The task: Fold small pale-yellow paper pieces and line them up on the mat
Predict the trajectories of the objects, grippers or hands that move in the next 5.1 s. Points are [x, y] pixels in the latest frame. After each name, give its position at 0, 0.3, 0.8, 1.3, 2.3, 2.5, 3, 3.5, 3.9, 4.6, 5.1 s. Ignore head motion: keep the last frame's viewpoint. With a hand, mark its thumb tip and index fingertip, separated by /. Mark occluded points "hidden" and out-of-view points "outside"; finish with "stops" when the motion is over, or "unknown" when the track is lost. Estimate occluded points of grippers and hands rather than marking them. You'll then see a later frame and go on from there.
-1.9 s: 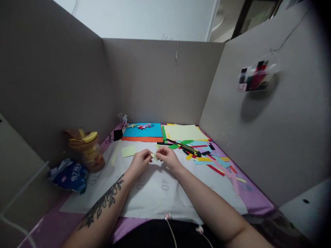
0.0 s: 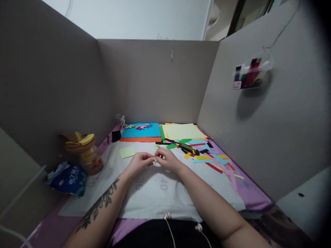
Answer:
small folded pale-yellow paper: [155, 160] [155, 159] [153, 156] [153, 157] [153, 156] [151, 153] [153, 156] [153, 154] [154, 153] [166, 142] [157, 146]
left hand: [155, 159]/[154, 162] [155, 158]/[154, 162] [153, 155]/[153, 158] [152, 156]/[152, 160] [152, 157]/[151, 162] [148, 153]/[148, 156] [153, 158]/[151, 162] [152, 159]/[152, 162] [150, 153]/[149, 156] [135, 146]/[136, 148] [131, 146]/[132, 148]
right hand: [156, 158]/[156, 159] [156, 156]/[156, 159] [156, 155]/[154, 156] [156, 155]/[155, 156] [155, 155]/[156, 157] [156, 154]/[158, 156] [155, 155]/[155, 158] [157, 151]/[159, 154] [157, 152]/[158, 155] [168, 140]/[167, 143] [153, 145]/[152, 145]

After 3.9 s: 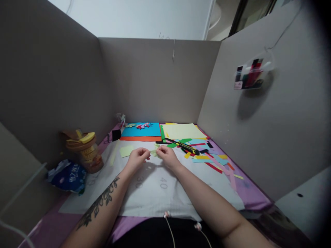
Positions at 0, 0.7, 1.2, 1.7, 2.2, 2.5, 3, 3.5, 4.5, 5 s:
small folded pale-yellow paper: [154, 152] [166, 141] [157, 145] [148, 149] stops
left hand: [150, 152]/[149, 155] [136, 145]/[136, 147] [131, 144]/[132, 147] [129, 154]/[128, 153] [131, 154]/[129, 154] [129, 152]/[128, 155] [128, 156]/[127, 155] [131, 154]/[128, 152] stops
right hand: [157, 151]/[158, 154] [168, 139]/[167, 142] [153, 145]/[152, 144] [144, 155]/[148, 149] [142, 174]/[140, 171] [143, 172]/[141, 170] [144, 170]/[142, 169] stops

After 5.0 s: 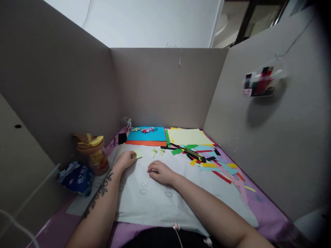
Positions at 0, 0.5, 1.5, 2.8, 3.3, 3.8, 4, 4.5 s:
pale-yellow paper square: [138, 155] [140, 153] [143, 148] [152, 159] stops
pale-yellow paper square: hidden hidden [143, 148] [152, 159] stops
right hand: [150, 174]/[148, 174] [151, 175]/[148, 174] [154, 164]/[152, 156] [160, 158]/[156, 152] [159, 159]/[155, 153] [160, 159]/[156, 150] [159, 159]/[156, 150] [160, 159]/[156, 155]

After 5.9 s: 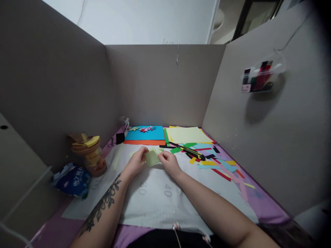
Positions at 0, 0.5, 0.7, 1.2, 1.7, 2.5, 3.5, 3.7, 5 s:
pale-yellow paper square: [152, 158] [152, 159] [152, 159] [152, 159] [153, 161] [153, 163] [153, 156] [155, 155] [169, 182]
pale-yellow paper square: [152, 158] [152, 159] [152, 159] [152, 159] [153, 161] [153, 162] [154, 155] [156, 154] [164, 146]
left hand: [144, 157]/[148, 154] [144, 157]/[148, 156] [144, 157]/[147, 155] [144, 157]/[148, 155] [146, 158]/[149, 158] [146, 159]/[150, 159] [146, 158]/[149, 155] [149, 159]/[151, 155] [166, 183]/[164, 168]
right hand: [160, 155]/[159, 159] [159, 155]/[160, 160] [159, 155]/[159, 160] [158, 155]/[156, 158] [157, 156]/[158, 161] [157, 158]/[158, 162] [161, 156]/[160, 158] [165, 154]/[163, 155] [173, 147]/[175, 150]

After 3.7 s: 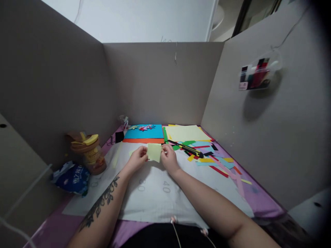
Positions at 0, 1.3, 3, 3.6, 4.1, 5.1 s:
pale-yellow paper square: [153, 153] [168, 179] [130, 219] [147, 163] [146, 157] [146, 161]
pale-yellow paper square: [155, 152] [163, 144] [128, 149] stops
left hand: [147, 157]/[149, 153] [164, 180]/[162, 165] [157, 162]/[161, 165] [147, 161]/[146, 156] [147, 160]/[146, 156] [150, 164]/[148, 159]
right hand: [163, 152]/[161, 153] [172, 145]/[173, 148] [139, 205]/[138, 201] [157, 160]/[153, 156] [154, 158]/[154, 159] [153, 159]/[154, 160]

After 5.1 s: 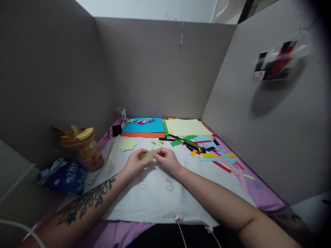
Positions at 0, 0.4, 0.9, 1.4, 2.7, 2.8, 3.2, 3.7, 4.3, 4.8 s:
left hand: [152, 160]/[149, 155] [152, 160]/[150, 157] [152, 162]/[151, 159] [152, 161]/[151, 160] [151, 161]/[150, 162] [151, 161]/[150, 161] [151, 160]/[150, 160] [151, 160]/[149, 156] stops
right hand: [154, 155]/[155, 156] [155, 155]/[157, 156] [155, 154]/[157, 156] [155, 154]/[157, 156] [155, 155]/[157, 153] [154, 157]/[156, 153] [155, 157]/[157, 150] [155, 156]/[158, 147] [162, 148]/[168, 143] [159, 153]/[159, 153]

